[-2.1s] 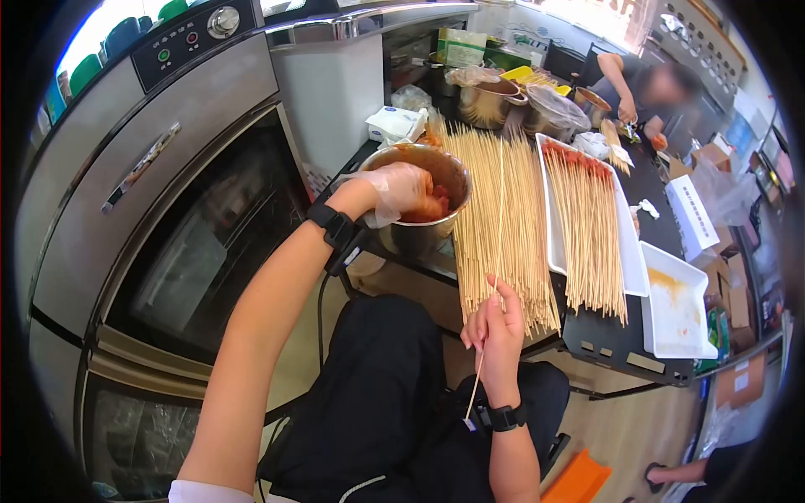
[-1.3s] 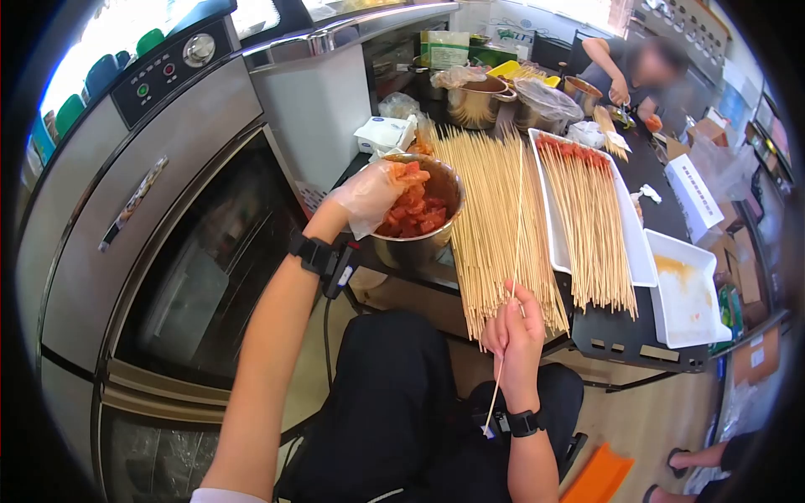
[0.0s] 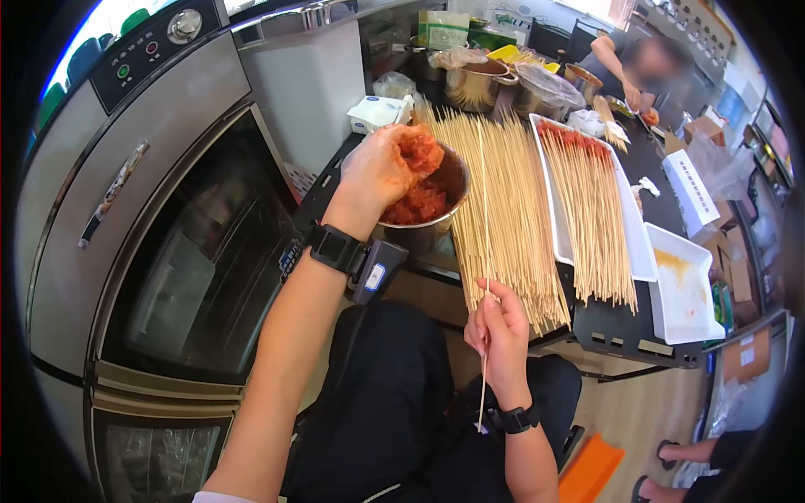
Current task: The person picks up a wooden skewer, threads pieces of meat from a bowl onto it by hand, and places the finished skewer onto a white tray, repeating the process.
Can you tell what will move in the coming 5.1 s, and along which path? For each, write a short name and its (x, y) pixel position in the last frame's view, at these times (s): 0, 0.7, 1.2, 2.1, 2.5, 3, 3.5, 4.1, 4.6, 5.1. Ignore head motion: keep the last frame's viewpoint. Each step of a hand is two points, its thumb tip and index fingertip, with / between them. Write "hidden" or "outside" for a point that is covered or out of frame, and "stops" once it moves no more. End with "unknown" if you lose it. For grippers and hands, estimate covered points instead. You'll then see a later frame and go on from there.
wooden skewer: (487, 279) (477, 274) (476, 278) (455, 288) (456, 295) (450, 294) (450, 296) (421, 291) (429, 298) (427, 304)
marinated meat piece: (420, 151) (408, 162) (412, 159) (420, 153) (418, 141) (414, 137) (411, 140) (404, 141) (403, 143) (405, 158)
left hand: (406, 128)/(416, 128) (413, 149)/(411, 149) (422, 160)/(432, 146) (429, 145)/(442, 154) (410, 123)/(427, 136) (414, 120)/(426, 141) (414, 133)/(425, 139) (403, 132)/(416, 134) (404, 125)/(418, 135) (410, 130)/(419, 145)
right hand: (489, 300)/(478, 283) (480, 302)/(466, 288) (478, 305)/(469, 284) (460, 314)/(448, 309) (456, 321)/(447, 294) (450, 322)/(441, 295) (451, 321)/(444, 295) (413, 323)/(427, 281) (427, 325)/(431, 294) (421, 324)/(429, 288)

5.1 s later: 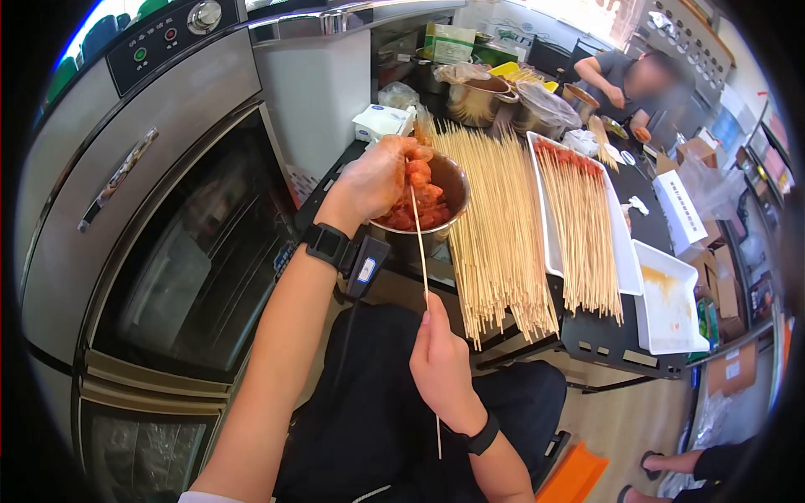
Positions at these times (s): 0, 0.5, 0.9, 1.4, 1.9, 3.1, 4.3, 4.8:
wooden skewer: (428, 307) (415, 299) (420, 290) (416, 285) (464, 282) (582, 233) hidden hidden
wooden skewer: hidden hidden hidden hidden hidden hidden (587, 230) (537, 265)
marinated meat piece: (413, 169) (408, 167) (408, 162) (414, 159) (468, 152) hidden hidden hidden
left hand: (419, 142)/(427, 157) (406, 145)/(418, 152) (407, 135)/(418, 156) (418, 137)/(429, 155) (420, 126)/(447, 159) (421, 210)/(420, 183) (429, 162)/(436, 163) (434, 157)/(438, 162)
right hand: (421, 326)/(430, 292) (407, 314)/(422, 278) (410, 308)/(426, 272) (412, 312)/(426, 266) (459, 291)/(475, 259) (579, 233)/(578, 232) (508, 270)/(506, 251) (531, 290)/(530, 263)

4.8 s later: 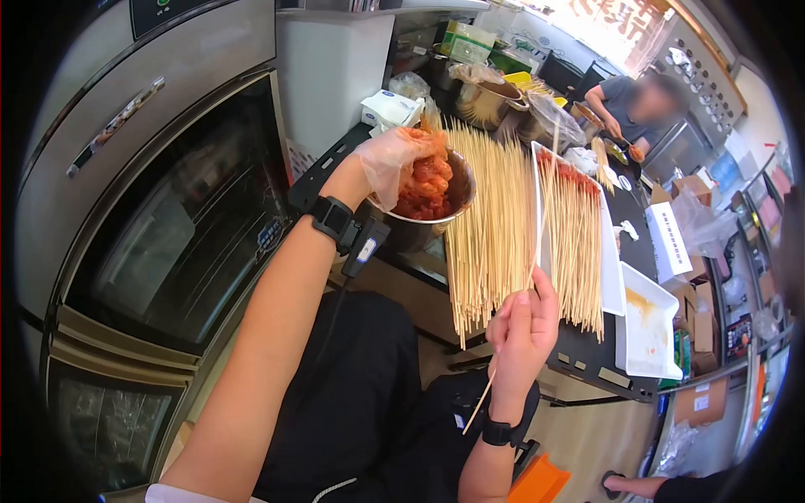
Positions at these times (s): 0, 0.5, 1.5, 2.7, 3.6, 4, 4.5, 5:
wooden skewer: (535, 270) (459, 314) (473, 323) (483, 336) (485, 338) (486, 339) (477, 337) (475, 326)
marinated meat piece: (428, 156) (420, 151) (429, 156) (436, 172) (428, 173) (426, 173) (424, 173) (438, 160)
left hand: (444, 149)/(446, 155) (429, 125)/(436, 144) (440, 147)/(444, 153) (441, 163)/(441, 162) (441, 162)/(440, 159) (440, 164)/(439, 161) (439, 170)/(437, 163) (438, 142)/(443, 148)
right hand: (526, 294)/(528, 267) (462, 329)/(461, 301) (476, 342)/(475, 315) (485, 351)/(482, 326) unknown

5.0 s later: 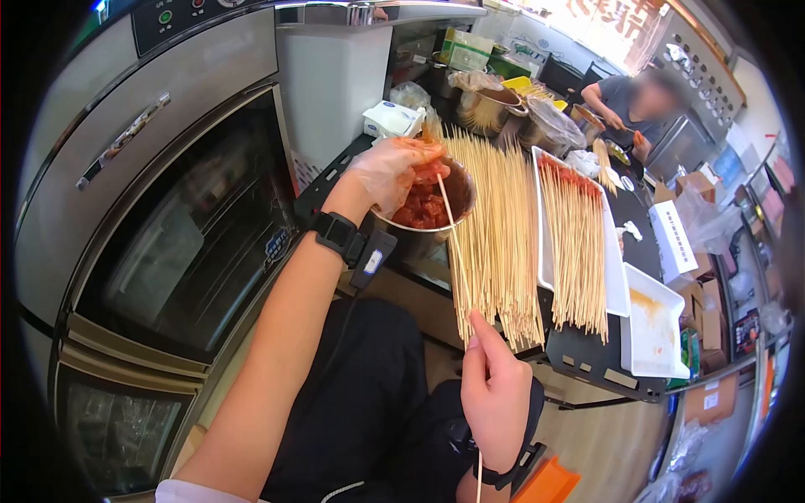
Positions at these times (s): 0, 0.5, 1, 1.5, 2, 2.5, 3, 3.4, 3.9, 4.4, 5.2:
wooden skewer: (475, 329) (484, 323) (473, 312) (439, 307) (436, 307) (426, 306) (415, 304) (414, 304) (414, 304) (428, 290) (602, 250)
marinated meat piece: (436, 170) (460, 165) (446, 150) (421, 150) (420, 149) (415, 150) (410, 162) (408, 169) (415, 168) (430, 166) (627, 138)
left hand: (437, 152)/(442, 157) (443, 149)/(424, 184) (443, 133)/(453, 153) (429, 131)/(439, 148) (425, 128)/(433, 146) (422, 129)/(429, 142) (412, 138)/(426, 152) (409, 145)/(421, 149) (418, 148)/(430, 153) (426, 146)/(443, 167) (415, 210)/(429, 173)
right hand: (473, 346)/(477, 315) (481, 347)/(488, 314) (467, 342)/(477, 307) (434, 343)/(448, 298) (437, 337)/(442, 301) unknown

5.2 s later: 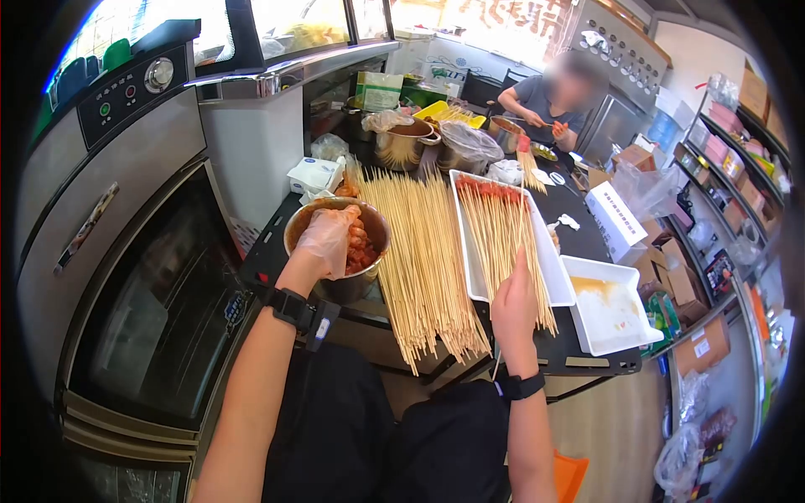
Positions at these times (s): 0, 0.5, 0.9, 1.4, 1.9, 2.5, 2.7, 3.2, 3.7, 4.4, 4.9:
wooden skewer: hidden hidden hidden (443, 266) (451, 239) (397, 271) (403, 293) (413, 301) (382, 342) (365, 343) (384, 344)
left hand: (342, 258)/(348, 221) (335, 267)/(349, 259) (362, 262)/(350, 255) (331, 257)/(335, 235) (359, 225)/(361, 228) (338, 204)/(345, 209) (338, 204)/(349, 207) (332, 196)/(348, 199) (332, 198)/(340, 199) (330, 197)/(350, 201) (336, 201)/(344, 205)
right hand: (509, 278)/(525, 246) (493, 267)/(495, 259) (466, 276)/(468, 270) (443, 275)/(443, 274) (447, 260)/(450, 249) (404, 314)/(390, 299) (400, 334)/(390, 318) (402, 338)/(389, 325) (383, 347)/(372, 325) (366, 350)/(366, 320) (385, 355)/(384, 324)

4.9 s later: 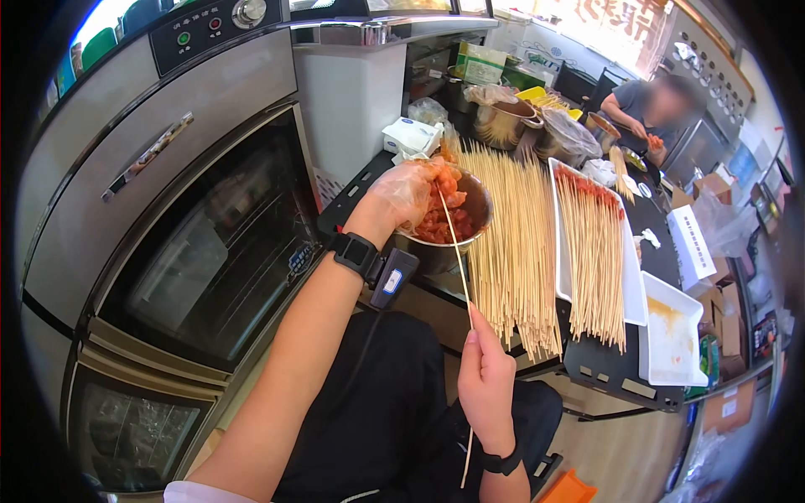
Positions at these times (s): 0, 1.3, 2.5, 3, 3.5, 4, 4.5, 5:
wooden skewer: (472, 327) (458, 316) hidden hidden hidden hidden hidden hidden
wooden skewer: hidden hidden hidden (524, 246) (546, 235) (500, 286) (464, 309) (469, 317)
marinated meat piece: hidden hidden hidden hidden (449, 172) (453, 166) (432, 160) (432, 159)
left hand: (442, 164)/(450, 170) (448, 165)/(455, 178) (458, 179)/(464, 182) (444, 154)/(460, 169) (457, 165)/(468, 177) (455, 160)/(472, 174) (432, 147)/(440, 155) (432, 149)/(435, 157)
right hand: (470, 339)/(477, 305) (449, 328)/(468, 286) (520, 264)/(523, 262) (519, 257)/(520, 257) (550, 257)/(542, 251) (498, 320)/(482, 306) (465, 350)/(461, 321) (471, 357)/(468, 329)

